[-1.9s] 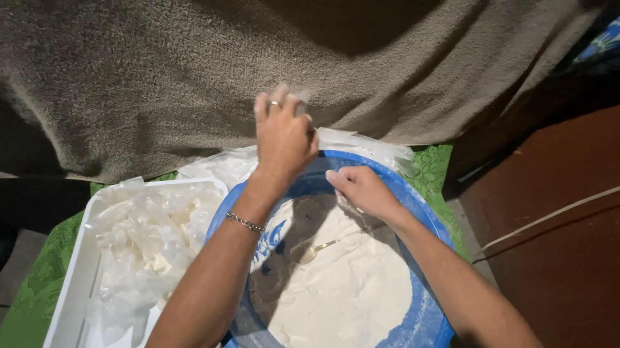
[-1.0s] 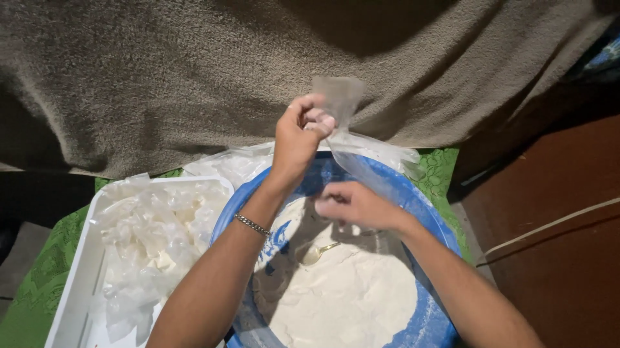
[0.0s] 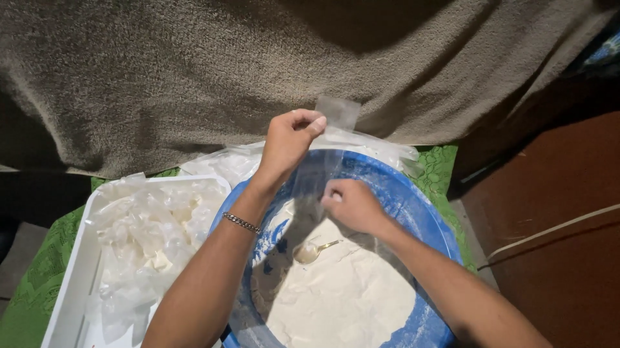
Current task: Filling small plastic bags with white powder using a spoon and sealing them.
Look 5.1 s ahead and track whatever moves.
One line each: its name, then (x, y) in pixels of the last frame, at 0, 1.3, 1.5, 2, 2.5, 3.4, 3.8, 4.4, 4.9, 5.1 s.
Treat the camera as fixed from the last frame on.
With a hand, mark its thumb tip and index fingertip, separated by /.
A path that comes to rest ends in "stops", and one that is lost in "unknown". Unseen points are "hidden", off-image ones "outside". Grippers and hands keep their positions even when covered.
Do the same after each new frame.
gold metal spoon: (333, 244) (335, 243) (328, 244) (294, 247) (312, 234) (297, 246) (324, 213) (331, 207) (343, 199) (357, 190)
small clear plastic bag: (322, 150) (334, 155) (331, 155) (332, 160) (330, 161) (331, 157) (334, 162) (327, 185) (333, 172) (318, 190)
left hand: (326, 120)/(324, 117) (331, 138)/(333, 136) (329, 136)/(332, 133) (330, 136)/(331, 133) (331, 138)/(332, 133) (329, 129)/(330, 129) (332, 137)/(334, 139) (352, 175)/(356, 165) (334, 154)/(336, 154) (317, 178)/(329, 175)
right hand: (319, 205)/(323, 206) (374, 226)/(375, 228) (362, 223)/(366, 222) (296, 244)/(307, 234) (315, 224)/(328, 213) (303, 239)/(327, 232) (336, 209)/(352, 206) (344, 204)/(351, 185) (356, 192)/(364, 183) (372, 187)/(385, 185)

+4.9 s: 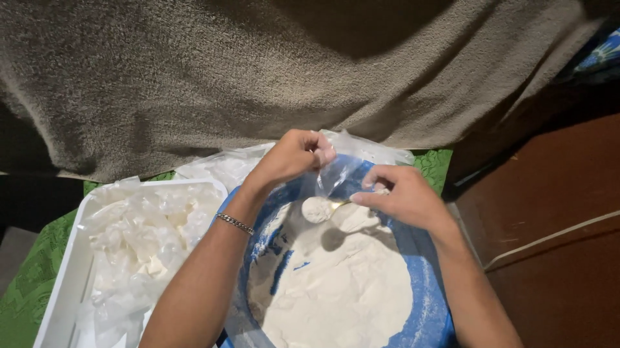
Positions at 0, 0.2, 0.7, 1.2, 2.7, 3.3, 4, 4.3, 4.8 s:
gold metal spoon: (343, 203) (357, 195) (386, 185) (385, 187) (375, 170) (382, 152) (355, 189) (355, 191) (333, 216)
small clear plastic bag: (331, 176) (317, 194) (309, 204) (307, 206) (320, 203) (328, 182) (319, 156) stops
left hand: (333, 158)/(335, 158) (316, 182)/(328, 179) (309, 193)/(321, 194) (307, 194)/(320, 190) (341, 169)/(345, 183) (336, 151)/(346, 155) (329, 121)/(341, 115) (322, 116)/(324, 109) (316, 118)/(319, 118)
right hand: (355, 197)/(363, 187) (371, 191)/(383, 189) (400, 190)/(419, 189) (401, 190)/(419, 188) (381, 171)/(408, 174) (390, 152)/(414, 161) (362, 186)/(385, 184) (358, 188)/(383, 190) (334, 215)/(348, 205)

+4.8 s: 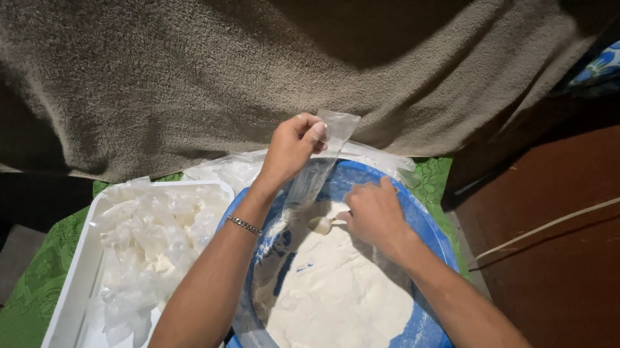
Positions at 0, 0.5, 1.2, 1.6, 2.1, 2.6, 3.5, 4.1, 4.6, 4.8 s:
gold metal spoon: (337, 221) (301, 248) (320, 219) (394, 184) (414, 171) (411, 167) (349, 229) (329, 245) stops
small clear plastic bag: (321, 161) (323, 168) (324, 167) (321, 181) (341, 179) (340, 179) (324, 165) (331, 163) (345, 153) (341, 155)
left hand: (323, 125)/(326, 126) (330, 136)/(331, 134) (334, 140)/(331, 141) (343, 161)/(337, 161) (352, 169)/(347, 171) (350, 164)/(346, 167) (339, 137)/(337, 129) (336, 127)/(342, 121) stops
right hand: (338, 220)/(352, 211) (298, 241)/(313, 230) (330, 216)/(349, 212) (405, 184)/(419, 198) (432, 171)/(444, 192) (424, 168)/(446, 187) (355, 225)/(371, 220) (357, 170)/(361, 149) (378, 116)/(377, 114) (362, 135)/(365, 117)

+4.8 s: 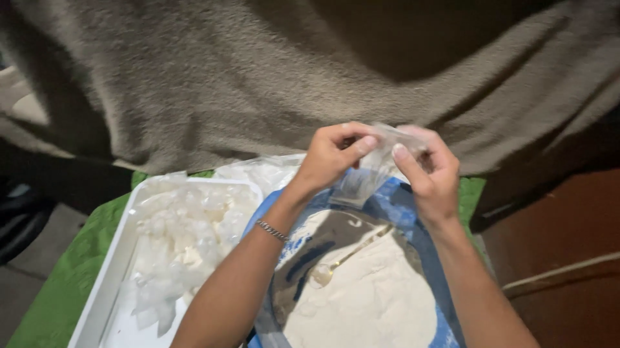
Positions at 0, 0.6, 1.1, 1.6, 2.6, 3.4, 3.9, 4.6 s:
small clear plastic bag: (373, 166) (380, 159) (382, 153) (379, 158) (378, 148) (386, 158) (388, 167) (395, 162)
left hand: (374, 140)/(379, 133) (381, 153)/(378, 139) (378, 141)/(377, 139) (370, 157)/(374, 152) (372, 155)/(375, 144) (363, 175)/(385, 143) (394, 169)/(393, 175) (396, 164)/(403, 162)
right hand: (397, 148)/(401, 130) (391, 156)/(393, 150) (385, 162)/(383, 160) (373, 171)/(379, 168) (380, 163)/(382, 162) (379, 167)/(387, 175) (398, 156)/(402, 157) (395, 160)/(399, 158)

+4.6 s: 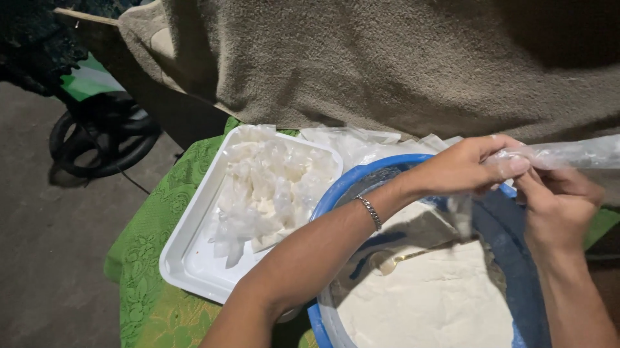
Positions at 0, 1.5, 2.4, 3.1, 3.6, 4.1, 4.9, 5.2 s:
small clear plastic bag: (518, 161) (477, 182) (480, 184) (472, 205) (470, 189) stops
left hand: (526, 163)/(531, 164) (463, 170)/(477, 170) (497, 166)/(511, 161) (471, 187)/(476, 182) (470, 181)/(456, 184) (477, 170)/(475, 177) (483, 163)/(478, 172) (485, 166)/(481, 171)
right hand: (516, 159)/(523, 158) (493, 178)/(484, 173) (491, 173)/(482, 160) (484, 188)/(491, 202) (478, 180)/(465, 185) (476, 179)/(465, 194) (488, 175)/(483, 165) (488, 178)/(488, 174)

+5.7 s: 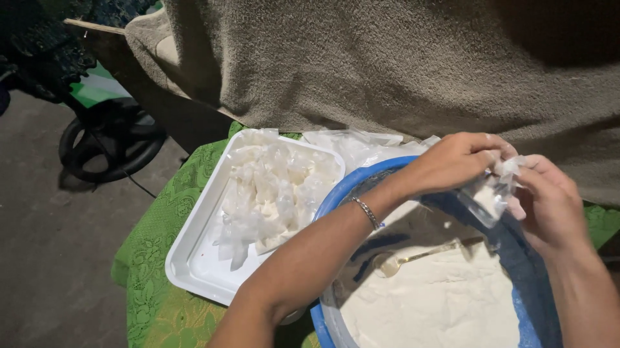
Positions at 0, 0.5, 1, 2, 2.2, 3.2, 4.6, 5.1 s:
small clear plastic bag: (492, 191) (504, 202) (505, 187) (460, 152) (376, 147) hidden hidden hidden
small clear plastic bag: hidden hidden hidden hidden hidden hidden (427, 180) (461, 192)
left hand: (495, 153)/(513, 161) (498, 167)/(513, 164) (494, 152)/(505, 147) (452, 129)/(475, 119) (361, 128)/(385, 118) (467, 140)/(477, 141) (485, 130)/(486, 173) (470, 192)/(475, 187)
right hand: (511, 169)/(512, 170) (519, 174)/(486, 140) (505, 179)/(491, 158) (497, 168)/(486, 153) (487, 172)/(482, 160) (497, 158)/(500, 159) (456, 208)/(449, 185) (408, 235)/(402, 224)

